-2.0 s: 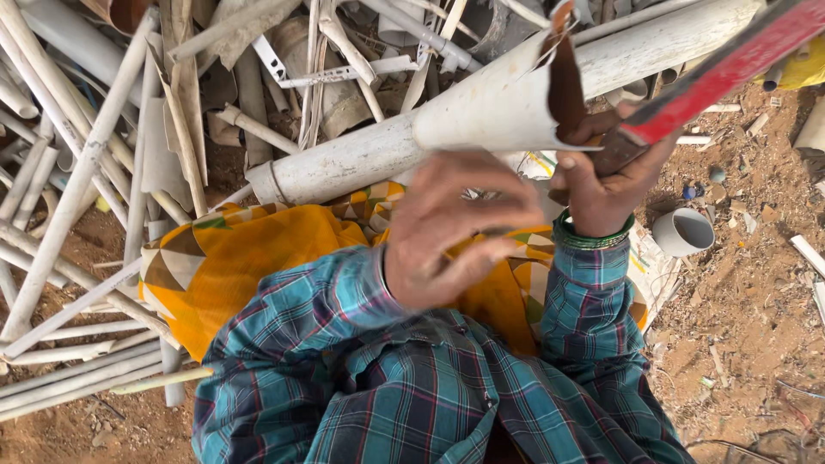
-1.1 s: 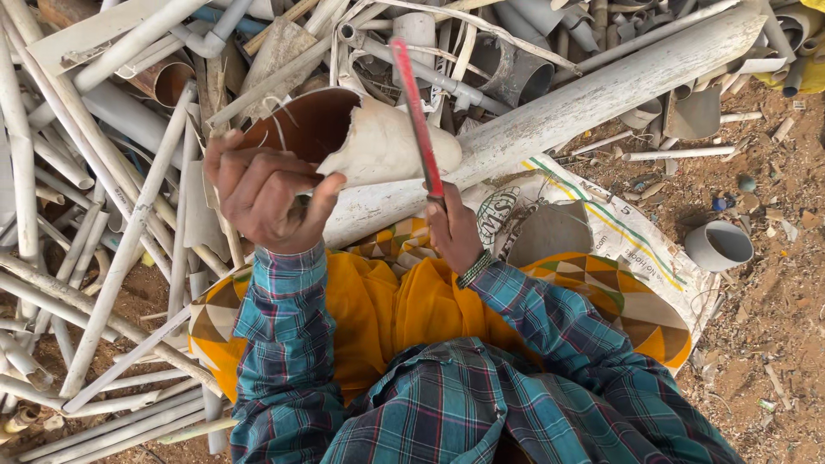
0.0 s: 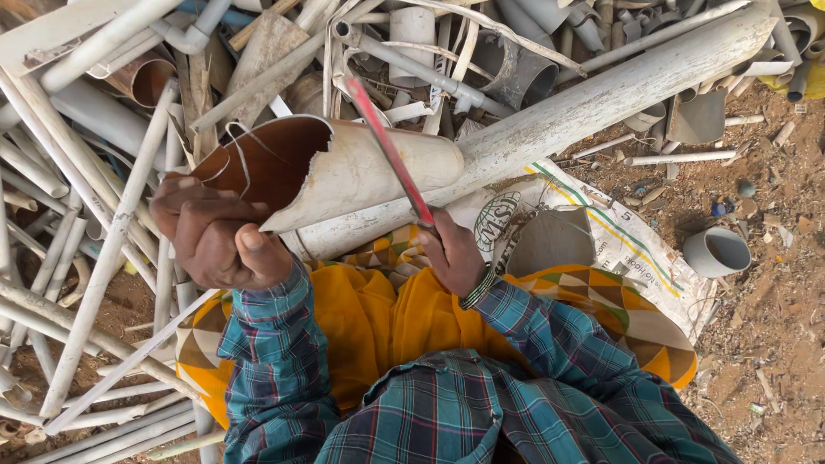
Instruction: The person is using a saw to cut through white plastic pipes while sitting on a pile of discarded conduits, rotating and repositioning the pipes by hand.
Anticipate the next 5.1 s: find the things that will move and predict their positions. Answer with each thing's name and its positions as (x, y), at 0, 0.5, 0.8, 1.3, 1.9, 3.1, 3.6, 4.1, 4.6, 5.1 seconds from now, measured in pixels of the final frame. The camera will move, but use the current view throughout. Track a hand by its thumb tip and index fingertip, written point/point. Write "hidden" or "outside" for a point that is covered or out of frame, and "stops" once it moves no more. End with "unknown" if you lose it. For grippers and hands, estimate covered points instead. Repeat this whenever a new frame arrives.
broken white pipe with orange interior: (338, 168) (334, 189) (335, 185) (329, 182) (336, 180) (328, 178) (322, 172) (354, 157) (375, 166) (365, 152)
red metal saw blade: (391, 155) (438, 158) (425, 153) (444, 150) (437, 142) (407, 153) (424, 154) (452, 166) (447, 139) (460, 151)
left hand: (247, 231)/(258, 226) (267, 219)/(278, 219) (280, 214)/(287, 224) (269, 217)/(277, 222) (259, 230)/(275, 220) (237, 232)/(259, 206) (198, 254)/(104, 168) (351, 217)/(297, 108) (397, 214)/(378, 163) (374, 206)/(355, 151)
right hand: (436, 220)/(434, 205) (444, 225)/(442, 215) (442, 222)/(438, 209) (445, 213)/(445, 206) (443, 215)/(442, 197) (437, 221)/(436, 203) (440, 220)/(438, 210) (446, 216)/(443, 209) (446, 214)/(444, 201) (452, 209)/(458, 208)

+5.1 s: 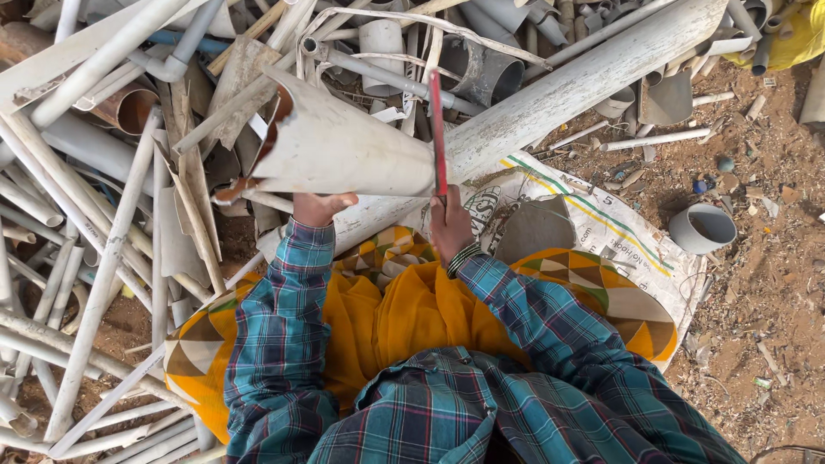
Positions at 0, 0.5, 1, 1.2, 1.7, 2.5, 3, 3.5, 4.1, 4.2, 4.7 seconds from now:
broken white pipe with orange interior: (342, 148) (329, 130) (332, 133) (328, 132) (332, 138) (341, 148) (350, 140) (337, 132) (342, 131) (334, 134) (321, 134)
red metal saw blade: (438, 139) (443, 151) (406, 136) (444, 153) (436, 145) (427, 137) (406, 127) (437, 149) (418, 134) (410, 135) (446, 159)
left hand: (355, 200)/(333, 147) (342, 180)/(316, 140) (351, 181)/(330, 145) (347, 178)/(323, 143) (349, 182)/(326, 148) (352, 191)/(332, 151) (373, 197)/(357, 159) (364, 181)/(340, 149) (368, 184)/(342, 149) (365, 182)/(342, 151) (354, 177)/(327, 146)
right hand: (435, 198)/(441, 196) (429, 202)/(430, 198) (423, 205)/(424, 199) (433, 204)/(437, 201) (433, 201)/(435, 198) (429, 198)/(431, 195) (423, 208)/(419, 194) (428, 207)/(428, 199) (421, 205)/(420, 195) (424, 204)/(423, 192) (432, 206)/(435, 205)

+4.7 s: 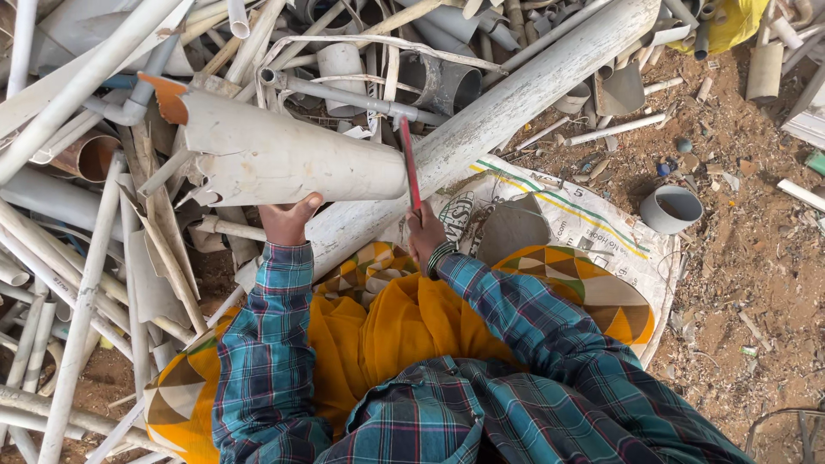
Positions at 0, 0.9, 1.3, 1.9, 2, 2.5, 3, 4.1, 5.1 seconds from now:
broken white pipe with orange interior: (284, 157) (285, 158) (285, 158) (290, 161) (286, 158) (306, 168) (313, 169) (316, 166) (308, 161)
red metal saw blade: (411, 170) (410, 170) (409, 173) (389, 160) (417, 188) (398, 161) (372, 159) (401, 162) (389, 163)
left hand: (320, 196)/(291, 168) (321, 196)/(286, 162) (321, 195)/(287, 163) (323, 199)/(299, 172) (320, 198)/(295, 171) (331, 205)/(310, 179) (342, 211)/(319, 181) stops
right hand: (403, 217)/(406, 216) (402, 223)/(402, 217) (400, 224)/(398, 216) (399, 220)/(399, 209) (400, 227)/(401, 221) (398, 221)/(397, 208) (395, 222)/(392, 206) (395, 217)/(392, 206) (389, 229)/(388, 216)

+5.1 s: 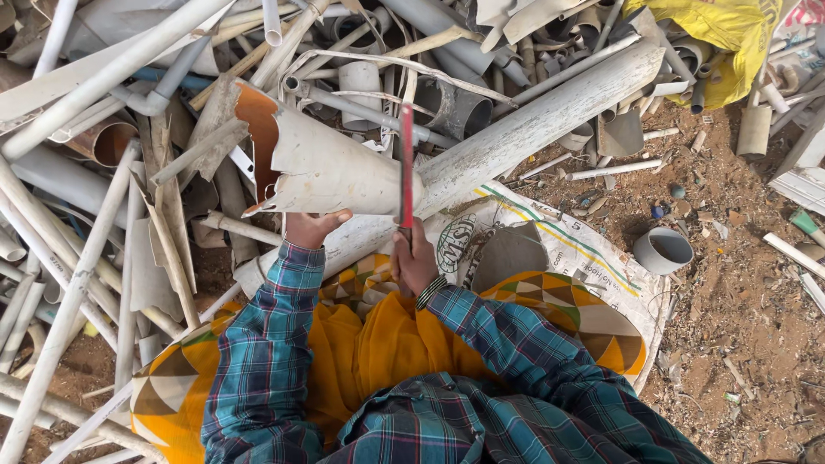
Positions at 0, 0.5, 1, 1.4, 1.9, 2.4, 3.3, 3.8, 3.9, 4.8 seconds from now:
broken white pipe with orange interior: (329, 165) (327, 164) (330, 172) (325, 174) (331, 173) (330, 176) (312, 164) (317, 161) (319, 166) (327, 174)
red metal saw blade: (406, 174) (428, 203) (420, 186) (414, 174) (384, 151) (395, 159) (418, 172) (423, 182) (394, 161) (383, 155)
left hand: (352, 215)/(332, 187) (347, 208)/(330, 184) (350, 213)/(331, 185) (345, 219)/(323, 182) (353, 222)/(343, 185) (354, 223)/(339, 180) (335, 212)/(320, 183) (340, 210)/(324, 184) (346, 214)/(329, 187) (352, 222)/(339, 182)

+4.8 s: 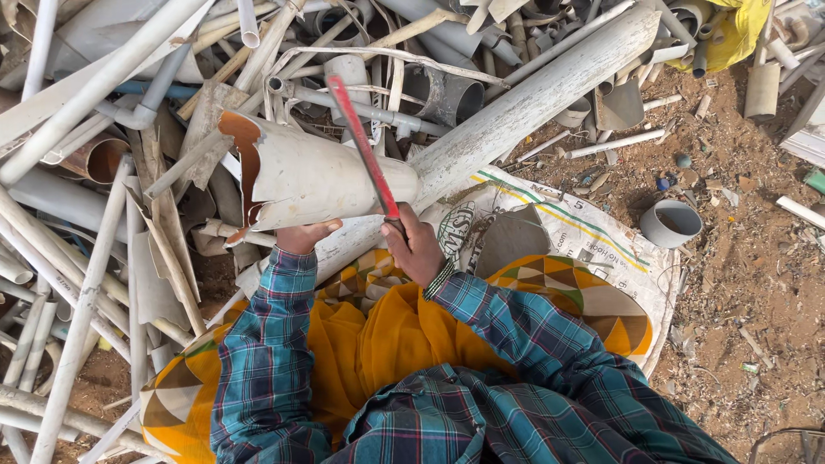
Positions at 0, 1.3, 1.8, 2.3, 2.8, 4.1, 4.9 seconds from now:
broken white pipe with orange interior: (313, 178) (321, 168) (315, 161) (343, 184) (311, 146) (287, 153) (324, 161)
red metal saw blade: (366, 155) (385, 162) (417, 191) (403, 161) (383, 159) (397, 160) (385, 141)
left hand: (342, 224)/(326, 185) (347, 216)/(329, 189) (344, 208)/(325, 181) (373, 218)/(342, 161) (365, 198)/(339, 172) (342, 186)/(313, 170) (370, 219)/(344, 176)
right hand: (394, 223)/(394, 218) (396, 226)/(393, 217) (399, 230)/(400, 230) (394, 218)/(389, 211) (387, 224)/(384, 219) (398, 214)/(400, 211) (398, 199)/(391, 211)

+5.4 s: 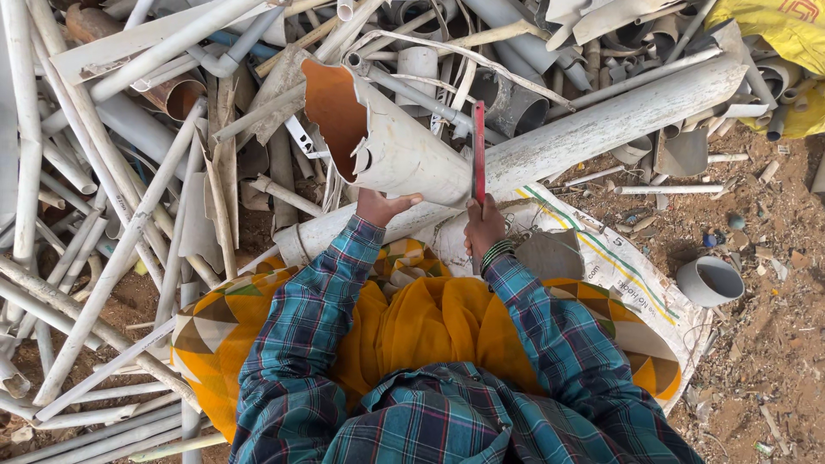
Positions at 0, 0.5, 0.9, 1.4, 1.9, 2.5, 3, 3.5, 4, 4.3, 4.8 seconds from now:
broken white pipe with orange interior: (387, 139) (373, 133) (402, 156) (376, 143) (359, 135) (386, 137) (399, 139) (381, 131) (359, 138) (344, 143) (342, 145)
red metal saw blade: (478, 157) (460, 154) (481, 150) (450, 151) (433, 154) (473, 175) (467, 153) (454, 147) (460, 151) (435, 154) (433, 155)
left hand: (421, 202)/(408, 167) (411, 181)/(393, 157) (426, 219)/(412, 156) (419, 188)/(407, 168) (403, 180)/(384, 160) (425, 183)/(407, 161) (433, 186)/(401, 151) (423, 178)/(388, 151) (407, 173)/(376, 156) (388, 174)/(349, 161) (387, 177)/(349, 162)
right hand: (463, 204)/(464, 209) (448, 204)/(458, 199) (463, 203)/(467, 202) (446, 209)/(452, 206) (440, 213)/(447, 207) (455, 211)/(458, 215) (452, 204)/(455, 205) (448, 209)/(450, 207) (452, 208)/(456, 205) (443, 212)/(448, 209) (437, 216)/(440, 211)

